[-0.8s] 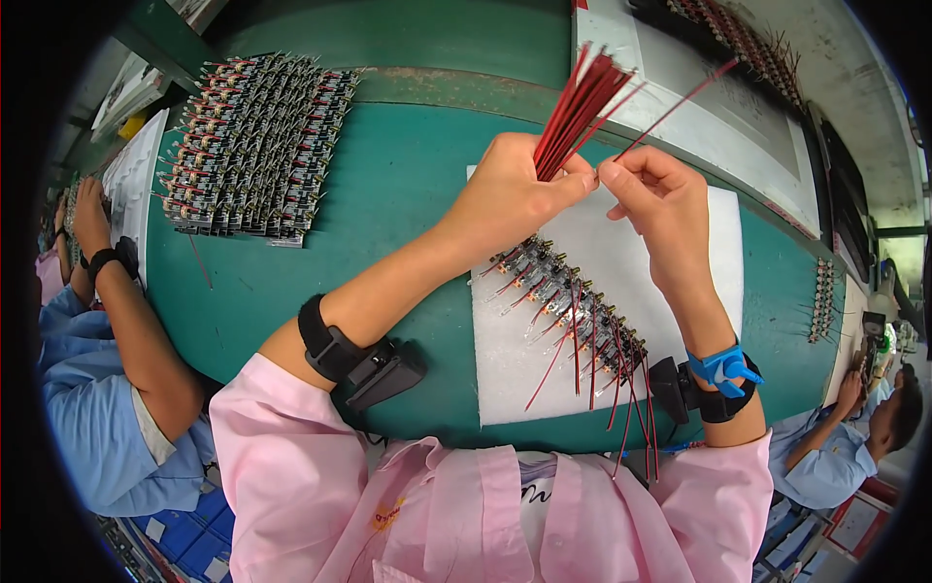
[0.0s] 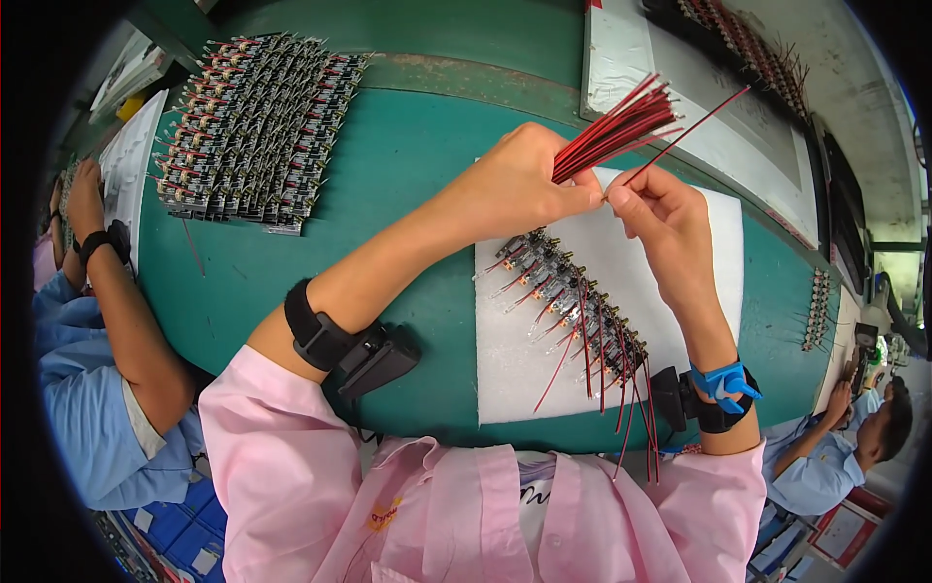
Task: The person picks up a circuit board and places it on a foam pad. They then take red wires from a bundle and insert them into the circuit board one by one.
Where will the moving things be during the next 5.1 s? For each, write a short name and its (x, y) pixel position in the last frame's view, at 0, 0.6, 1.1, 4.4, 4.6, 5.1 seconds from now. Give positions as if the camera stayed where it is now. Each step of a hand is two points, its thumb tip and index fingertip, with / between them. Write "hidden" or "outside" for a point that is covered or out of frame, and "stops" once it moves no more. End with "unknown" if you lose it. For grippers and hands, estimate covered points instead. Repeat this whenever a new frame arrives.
bundle of red wires: (600, 138) (607, 144) (584, 115) hidden (586, 114) (543, 118)
single red wire: (681, 136) (679, 151) (632, 187) (621, 198) (603, 232) (503, 320)
left hand: (594, 196)/(574, 205) (589, 206)/(565, 207) (591, 178)/(560, 179) unknown
right hand: (612, 190)/(613, 201) (605, 203)/(608, 207) (576, 242)/(581, 248) (573, 242)/(582, 245) (573, 249)/(577, 244) (584, 196)/(578, 201)

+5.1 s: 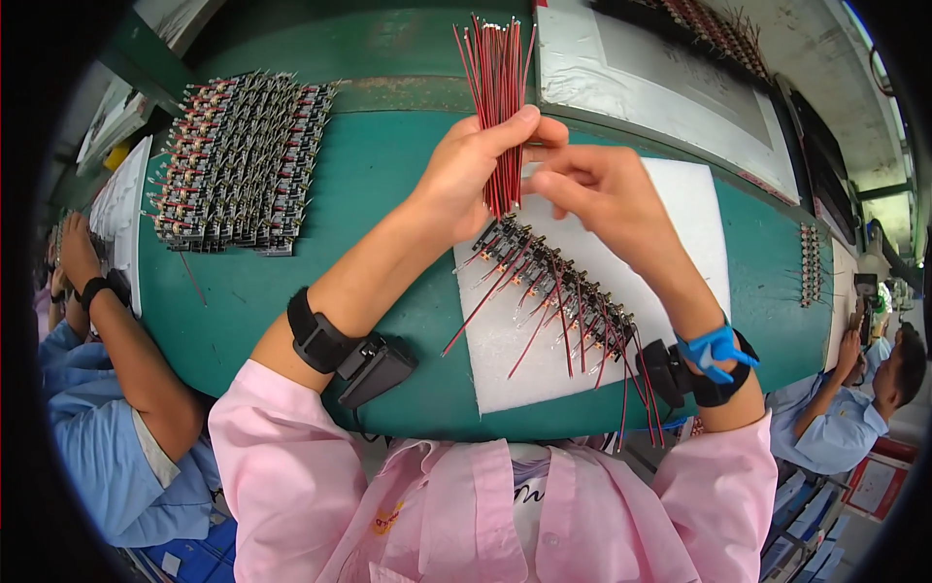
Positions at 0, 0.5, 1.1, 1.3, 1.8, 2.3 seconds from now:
bundle of red wires: (499, 117) (500, 81) (546, 110) (567, 124) (545, 131) (527, 88)
single red wire: hidden (609, 83) (615, 89) (623, 111) (583, 148) (575, 145)
left hand: (532, 105)/(558, 136) (520, 99)/(531, 126) (555, 161)/(541, 168) (553, 165)/(532, 172) (534, 187)/(510, 186) (533, 144)/(492, 153)
right hand: (548, 183)/(544, 190) (572, 132)/(560, 149) (568, 140)/(575, 159) (570, 153)/(577, 168) (547, 197)/(555, 204) (535, 216)/(543, 224)

